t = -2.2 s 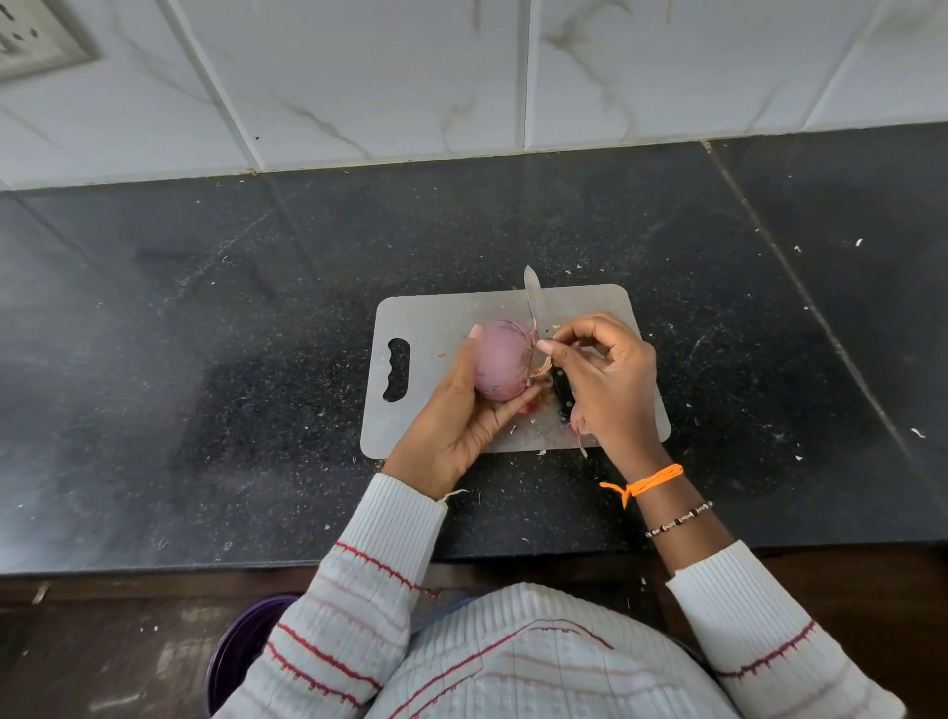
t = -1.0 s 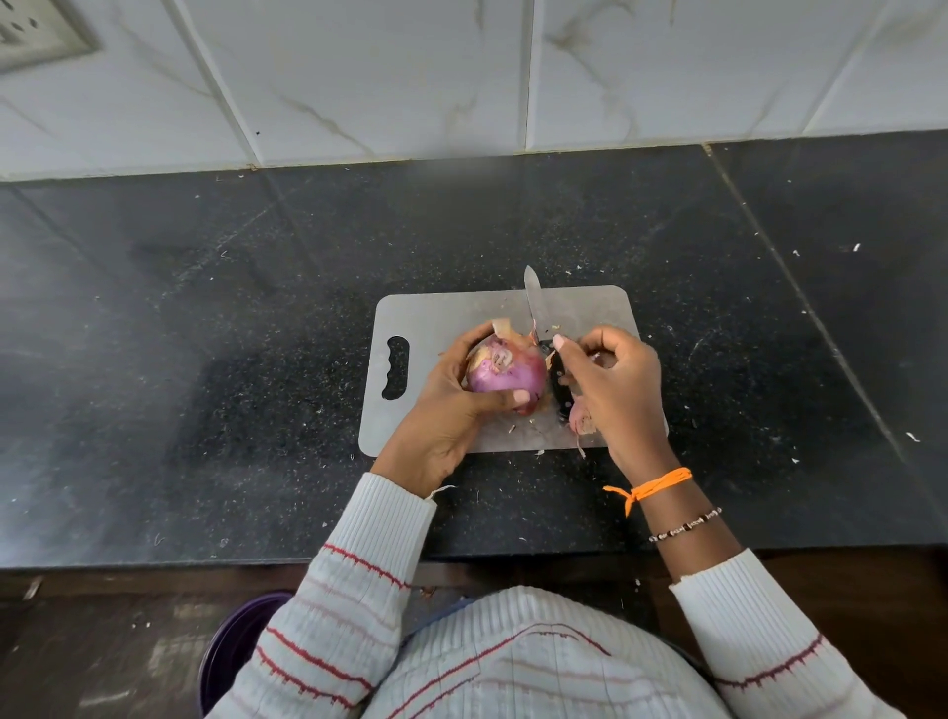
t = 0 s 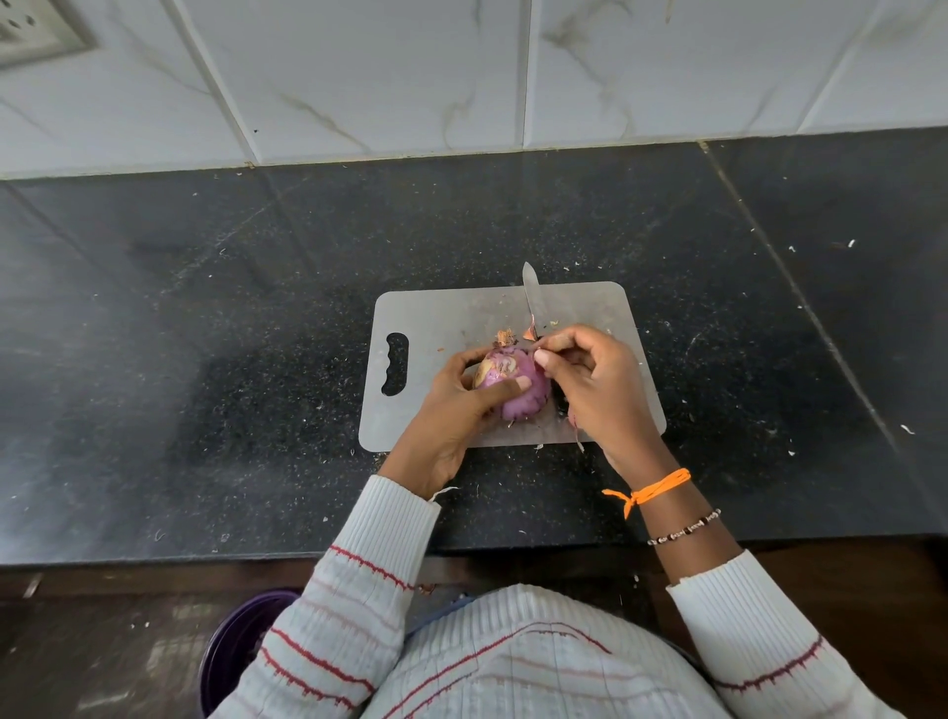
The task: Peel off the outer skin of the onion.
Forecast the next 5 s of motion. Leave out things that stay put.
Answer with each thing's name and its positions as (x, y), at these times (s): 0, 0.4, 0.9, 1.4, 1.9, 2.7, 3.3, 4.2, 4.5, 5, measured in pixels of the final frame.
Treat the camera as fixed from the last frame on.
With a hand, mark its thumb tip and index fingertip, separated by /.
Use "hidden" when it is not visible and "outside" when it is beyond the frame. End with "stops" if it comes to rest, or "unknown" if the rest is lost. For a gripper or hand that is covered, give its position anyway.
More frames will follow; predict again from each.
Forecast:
red onion: (512, 384) (507, 373) (511, 371) (502, 364) (503, 364) (506, 370) (502, 360) (504, 368) (508, 369) (504, 361)
left hand: (529, 384)/(501, 355) (514, 374)/(498, 360) (524, 399)/(501, 337) (522, 378)/(512, 353) (519, 372)/(515, 354) (527, 382)/(521, 362) (497, 343)/(512, 353) (491, 334)/(522, 359) (495, 338)/(525, 361) (520, 381)/(504, 329)
right hand: (541, 353)/(536, 347) (578, 366)/(569, 356) (531, 355)/(524, 334) (565, 360)/(549, 351) (541, 352)/(540, 341) (545, 355)/(543, 348) (532, 357)/(533, 332) (530, 350)/(535, 346) (540, 350)/(541, 345) (557, 346)/(552, 335)

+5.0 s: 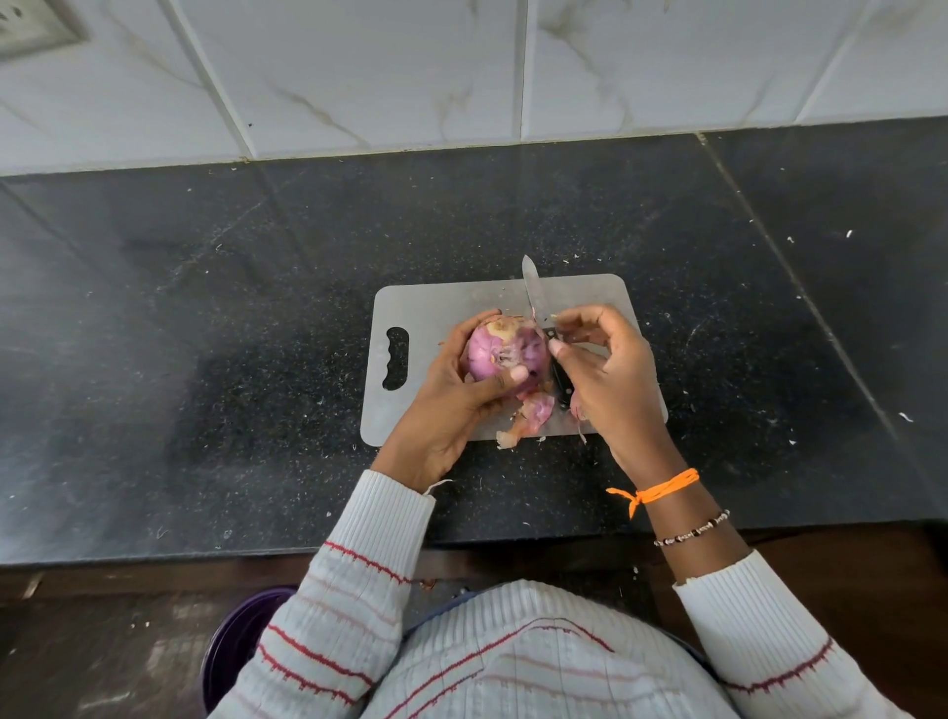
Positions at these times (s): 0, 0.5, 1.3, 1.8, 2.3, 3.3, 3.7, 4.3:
red onion: (507, 353) (508, 351) (516, 356) (522, 365) (531, 369) (527, 365) (516, 372) (514, 369)
left hand: (523, 373)/(505, 321) (528, 391)/(504, 328) (530, 404)/(512, 327) (535, 412)/(523, 334) (545, 405)/(530, 336) (534, 405)/(526, 331) (532, 381)/(525, 343) (552, 397)/(517, 334)
right hand: (559, 337)/(554, 327) (550, 340)/(544, 321) (578, 339)/(556, 325) (542, 340)/(542, 329) (554, 334)/(549, 333) (551, 320)/(552, 327) (560, 334)/(567, 342) (536, 361)/(533, 348)

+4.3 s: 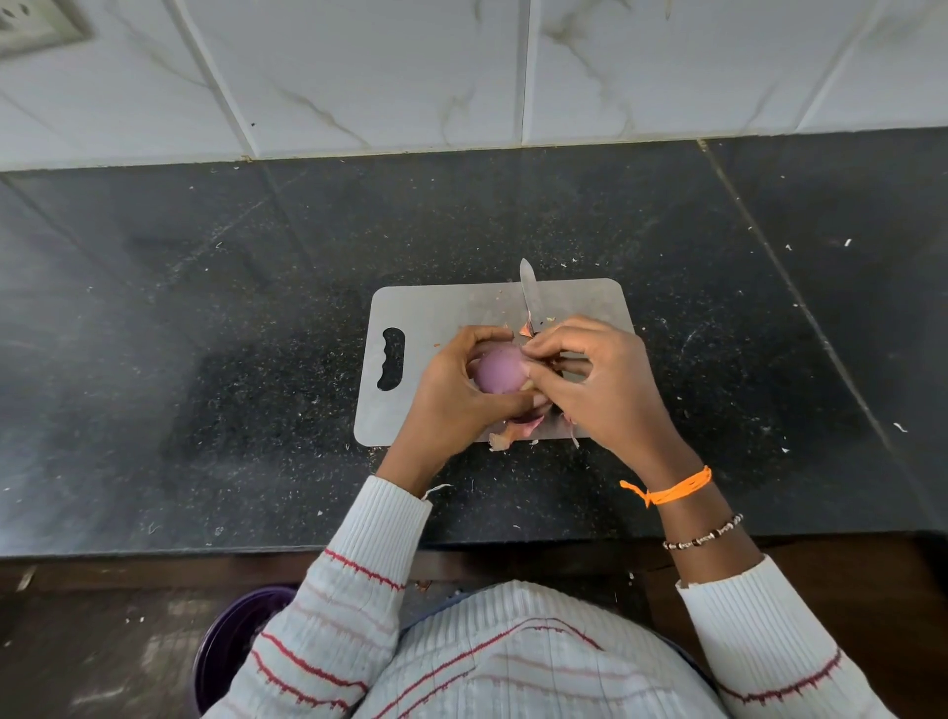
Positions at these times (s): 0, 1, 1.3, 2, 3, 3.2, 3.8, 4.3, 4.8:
red onion: (507, 372) (516, 389) (513, 383) (503, 377) (520, 370) stops
right hand: (529, 364)/(526, 351) (553, 347)/(553, 353) (581, 362)/(564, 355) (533, 371)/(528, 369) (542, 337)/(541, 338) (551, 329)/(542, 338) (532, 331)/(544, 362) (528, 340)/(543, 350) (541, 330)/(542, 357)

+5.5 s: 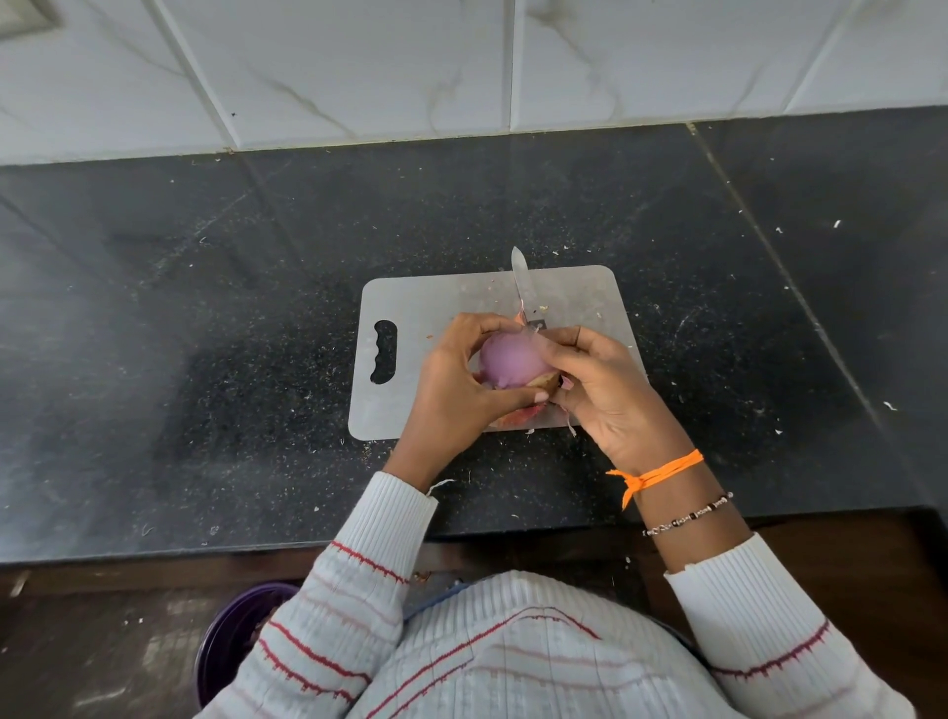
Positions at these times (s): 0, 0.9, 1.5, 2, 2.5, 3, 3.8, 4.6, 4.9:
red onion: (518, 362) (521, 365) (517, 361) (523, 361) (510, 362) (497, 357) (509, 365) (514, 387) (522, 388)
left hand: (550, 394)/(516, 325) (549, 399)/(523, 330) (539, 393)/(510, 327) (549, 395)/(517, 328) (527, 381)/(503, 323) (501, 352)/(495, 323) (475, 339)/(488, 335) (480, 356)/(488, 358) (490, 349)/(494, 352)
right hand: (528, 341)/(532, 340) (527, 342)/(530, 329) (538, 355)/(529, 320) (549, 331)/(539, 334) (540, 329)/(533, 339) (542, 350)/(554, 352) (523, 383)/(516, 326) (522, 395)/(506, 344) (532, 397)/(512, 348)

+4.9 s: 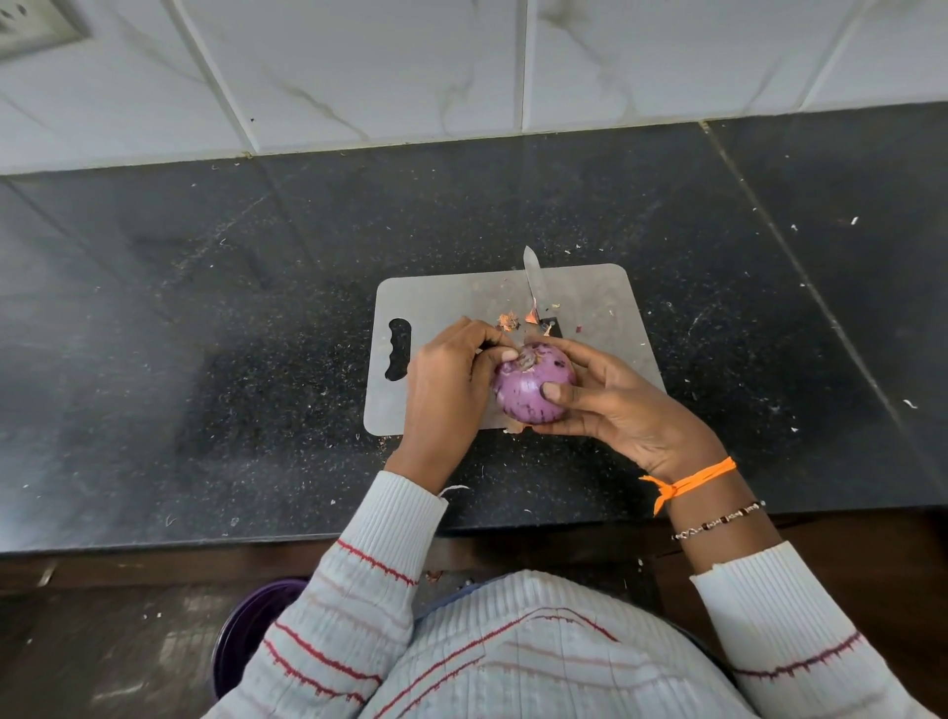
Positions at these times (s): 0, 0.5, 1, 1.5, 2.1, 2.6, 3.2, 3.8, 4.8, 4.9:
red onion: (535, 383) (535, 364) (540, 349) (517, 344) (523, 353) (512, 349) (508, 353) (511, 349) (523, 349) (524, 349)
left hand: (503, 344)/(507, 348) (465, 339)/(486, 311) (530, 363)/(526, 308) (512, 351)/(515, 323) (516, 365)/(519, 330) (516, 363)/(510, 334) (530, 383)/(505, 328) (532, 375)/(508, 328) (538, 371)/(515, 329) (541, 373)/(517, 329)
right hand: (545, 392)/(525, 343) (546, 351)/(527, 348) (577, 317)/(526, 362) (543, 331)/(544, 314) (578, 318)/(581, 316) (542, 330)/(538, 313) (540, 330)/(539, 327) (542, 324)/(541, 325) (555, 331)/(550, 327) (557, 333)/(552, 329)

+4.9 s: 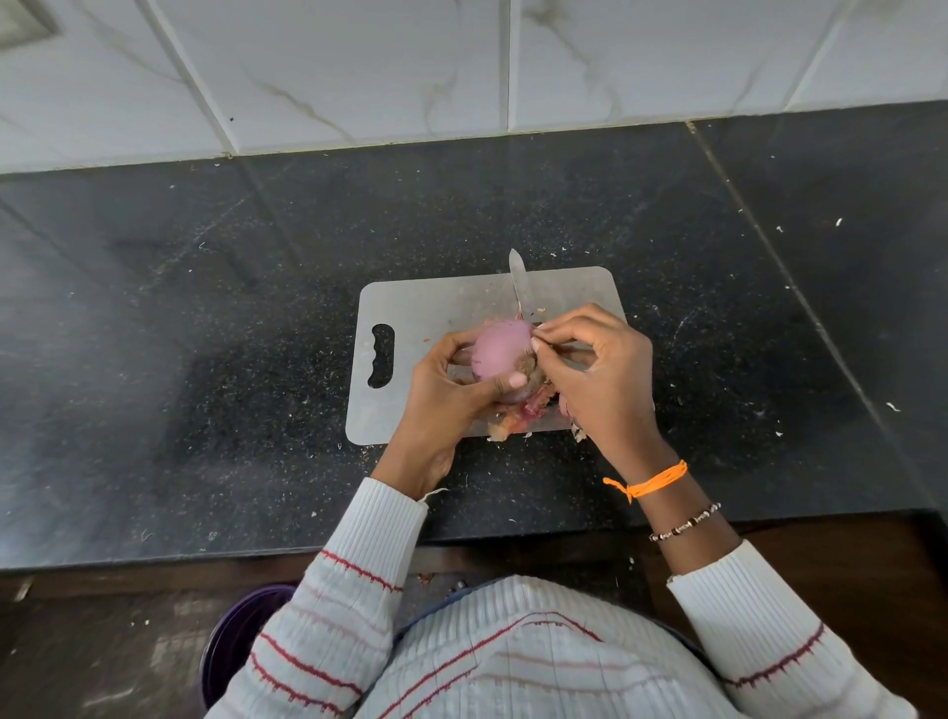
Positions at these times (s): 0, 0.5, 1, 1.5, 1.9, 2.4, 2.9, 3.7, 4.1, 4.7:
red onion: (507, 357) (508, 362) (504, 356) (507, 348) (497, 343) (503, 347) (503, 348) (495, 345) stops
left hand: (523, 381)/(500, 336) (522, 374)/(498, 340) (521, 369)/(495, 339) (516, 369)/(495, 328) (499, 353)/(486, 333) (482, 350)/(492, 344) (489, 352)/(500, 342) (489, 356)/(480, 318) (488, 352)/(482, 321) (498, 362)/(479, 325)
right hand: (539, 340)/(535, 336) (545, 332)/(534, 322) (535, 334)/(530, 333) (566, 313)/(562, 314) (554, 333)/(546, 311) (541, 337)/(520, 309) (542, 339)/(536, 338) (530, 331)/(520, 323) (511, 345)/(515, 336) (532, 340)/(526, 337)

